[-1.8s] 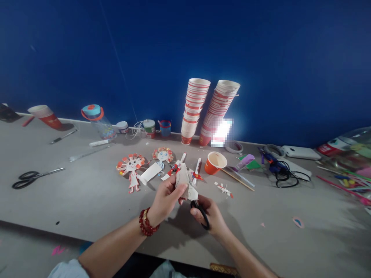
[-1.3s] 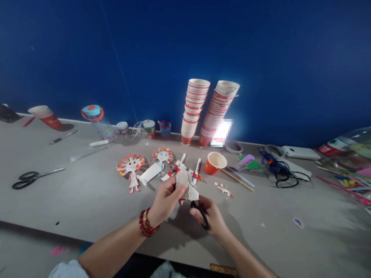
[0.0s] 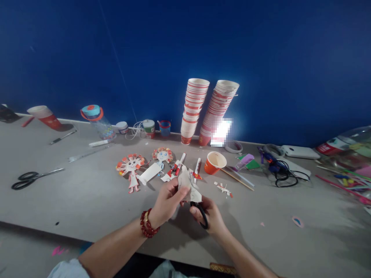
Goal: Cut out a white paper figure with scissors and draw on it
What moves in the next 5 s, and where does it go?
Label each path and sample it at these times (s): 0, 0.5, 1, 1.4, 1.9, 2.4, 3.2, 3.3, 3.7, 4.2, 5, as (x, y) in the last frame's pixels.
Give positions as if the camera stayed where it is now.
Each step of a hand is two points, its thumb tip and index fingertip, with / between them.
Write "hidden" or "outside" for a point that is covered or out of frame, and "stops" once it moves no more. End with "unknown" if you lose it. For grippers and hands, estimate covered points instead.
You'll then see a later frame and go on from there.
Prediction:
white paper figure: (189, 185) (190, 187) (190, 188) (185, 182) (181, 180) (181, 181) (184, 186) (184, 186) (187, 189) (189, 190) (190, 192)
left hand: (189, 186)/(189, 190) (190, 187)/(189, 192) (190, 187)/(190, 192) (184, 182)/(185, 185) (179, 179)/(183, 177) (180, 181)/(183, 180) (183, 186)/(186, 185) (184, 186)/(187, 185) (187, 189)/(190, 188) (188, 189)/(190, 191) (191, 192)/(192, 196)
right hand: (191, 208)/(185, 208) (191, 209)/(185, 208) (191, 208)/(186, 209) (193, 211)/(195, 212) (196, 210)/(202, 209) (194, 213)/(201, 211) (192, 212)/(200, 211) (191, 213)/(200, 211) (192, 212)/(196, 211) (192, 213)/(194, 208) (189, 215)/(192, 208)

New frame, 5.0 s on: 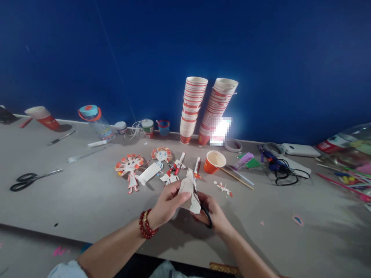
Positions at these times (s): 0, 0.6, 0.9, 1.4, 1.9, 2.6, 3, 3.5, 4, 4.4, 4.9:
white paper figure: (190, 192) (190, 192) (189, 192) (186, 188) (177, 179) (188, 192) (187, 202) (186, 207) (191, 210) (186, 202) (185, 195)
black-handled scissors: (201, 205) (201, 206) (201, 205) (200, 205) (199, 202) (211, 190) (209, 195) (215, 193) (213, 193) (215, 191) (199, 195)
left hand: (191, 192)/(191, 196) (191, 192)/(192, 195) (190, 192)/(192, 195) (185, 187)/(188, 186) (176, 178)/(177, 173) (189, 191)/(191, 189) (187, 183)/(185, 187) (191, 189)/(190, 190) (194, 193)/(192, 195) (187, 184)/(186, 189) (182, 180)/(181, 183)
right hand: (188, 215)/(191, 208) (187, 214)/(193, 209) (188, 213)/(195, 209) (193, 213)/(193, 206) (194, 219)/(194, 217) (193, 193)/(201, 189) (195, 198)/(200, 193) (200, 193)/(205, 190) (197, 197)/(202, 192) (201, 195)/(202, 191) (190, 204)/(194, 200)

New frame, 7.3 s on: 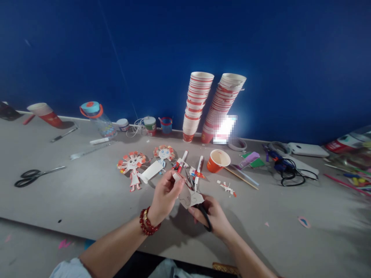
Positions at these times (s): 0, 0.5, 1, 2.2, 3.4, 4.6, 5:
black-handled scissors: (200, 206) (207, 194) (214, 195) (197, 201) (196, 201) (197, 204) (198, 205)
left hand: (183, 178)/(182, 182) (185, 179)/(184, 183) (190, 183)/(186, 188) (186, 185)/(187, 188) (187, 185)/(186, 187) (186, 183)/(187, 182) (187, 183)/(187, 182)
right hand: (186, 210)/(189, 209) (199, 199)/(197, 196) (199, 199)/(204, 193) (187, 210)/(196, 210) (186, 211)/(195, 211) stops

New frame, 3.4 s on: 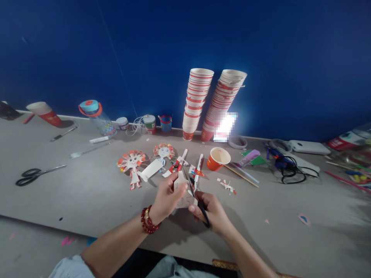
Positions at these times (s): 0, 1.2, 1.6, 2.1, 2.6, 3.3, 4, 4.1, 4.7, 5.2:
black-handled scissors: (196, 199) (197, 202) (198, 203) (209, 194) (212, 194) (208, 198) (200, 194) (199, 194) (197, 204) (197, 205)
right hand: (185, 209)/(195, 209) (185, 209)/(195, 209) (185, 210)/(194, 209) (195, 201)/(197, 194) (195, 199)/(202, 193) (193, 204)/(198, 197) (197, 200)/(193, 205) (197, 201)/(193, 206) (184, 214)/(187, 209) (184, 214)/(188, 211)

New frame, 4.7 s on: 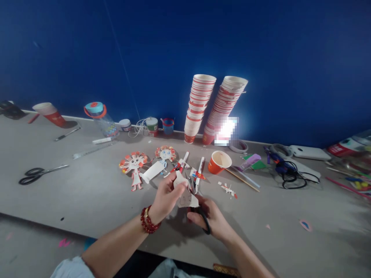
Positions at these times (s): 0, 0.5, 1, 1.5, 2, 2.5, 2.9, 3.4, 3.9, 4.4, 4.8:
left hand: (186, 181)/(187, 182) (188, 182)/(187, 185) (188, 184)/(187, 185) (187, 182)/(188, 184) (188, 182)/(187, 183) (186, 180)/(185, 182) (186, 178)/(182, 177) (185, 178)/(182, 175) (186, 179)/(182, 174) (186, 179)/(181, 176) (187, 181)/(182, 183)
right hand: (186, 216)/(188, 211) (185, 217)/(189, 213) (185, 217)/(189, 213) (186, 212)/(194, 213) (188, 209)/(195, 212) (188, 210)/(196, 211) (188, 210)/(197, 211) (188, 210)/(199, 211) (188, 210)/(201, 210) (189, 207)/(196, 209) (189, 207)/(187, 199)

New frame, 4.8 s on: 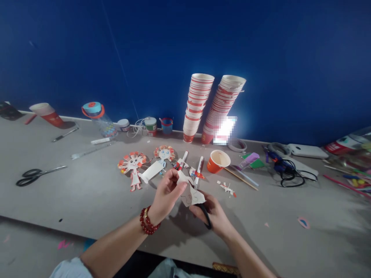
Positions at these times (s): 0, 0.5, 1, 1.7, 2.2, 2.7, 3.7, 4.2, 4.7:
right hand: (188, 207)/(186, 199) (189, 208)/(188, 201) (190, 209)/(187, 199) (190, 209)/(187, 196) (192, 209)/(191, 203) (192, 211)/(189, 203) (186, 210)/(191, 207) stops

